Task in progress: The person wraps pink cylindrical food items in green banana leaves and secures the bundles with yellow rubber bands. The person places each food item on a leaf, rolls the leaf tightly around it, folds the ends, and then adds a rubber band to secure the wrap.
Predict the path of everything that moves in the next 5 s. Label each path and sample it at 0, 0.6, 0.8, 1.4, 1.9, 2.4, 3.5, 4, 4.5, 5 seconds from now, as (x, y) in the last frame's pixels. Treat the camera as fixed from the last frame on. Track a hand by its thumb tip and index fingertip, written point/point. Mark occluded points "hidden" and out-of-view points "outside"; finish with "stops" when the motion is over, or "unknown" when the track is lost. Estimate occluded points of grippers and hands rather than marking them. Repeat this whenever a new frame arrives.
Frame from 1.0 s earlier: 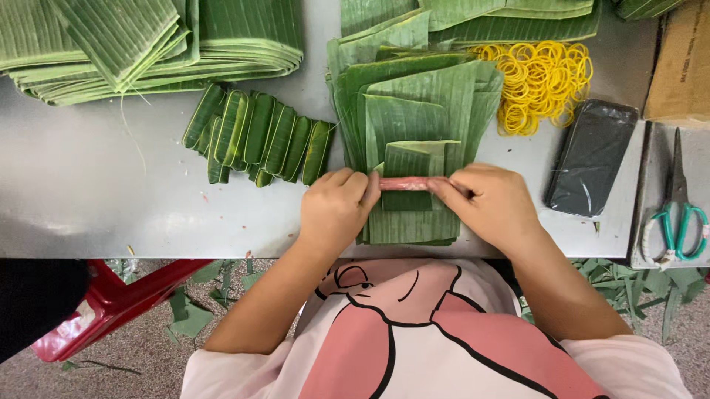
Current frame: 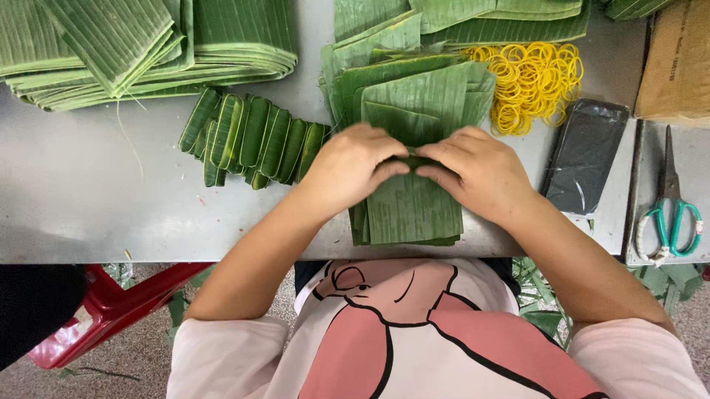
small dark banana leaf piece: (412, 162) (405, 187) (422, 187) hidden hidden hidden hidden hidden hidden hidden
medium banana leaf piece: (404, 131) (404, 161) (406, 160) (423, 165) hidden hidden hidden hidden hidden hidden
large banana leaf wrapper: (414, 155) (419, 133) (421, 134) (417, 134) (413, 135) (418, 142) (404, 108) (405, 146) (443, 200) (448, 221)
left hand: (404, 172)/(401, 155) (397, 244)/(397, 223) (409, 204)/(407, 192) (395, 187)/(432, 176) (403, 166)/(417, 152) (402, 169)/(396, 150) (395, 131)/(392, 83) (424, 165)/(421, 127) (417, 249)/(420, 135) (435, 232)/(442, 168)
right hand: (426, 177)/(420, 158) (434, 219)/(425, 183) (440, 206)/(432, 181) (432, 147)/(454, 159) (423, 200)/(419, 175) (425, 175)/(419, 139) (417, 133)/(417, 94) (425, 184)/(439, 122) (434, 246)/(443, 158) (434, 238)/(433, 200)

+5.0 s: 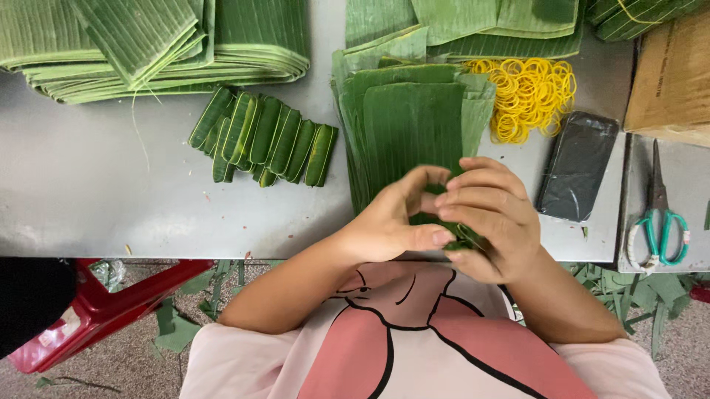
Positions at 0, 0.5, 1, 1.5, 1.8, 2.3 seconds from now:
large banana leaf wrapper: (459, 224) (455, 224) (452, 224) (459, 225) (450, 208) (443, 206)
left hand: (446, 235)/(450, 174) (445, 238)/(477, 226) (434, 232)/(473, 191) (456, 261)/(459, 176) (449, 258)/(440, 155) (439, 257)/(444, 153)
right hand: (448, 240)/(447, 203) (446, 247)/(449, 221) (477, 202)/(471, 187) (495, 178)/(469, 175) (517, 128)/(523, 126) (556, 162)/(560, 161)

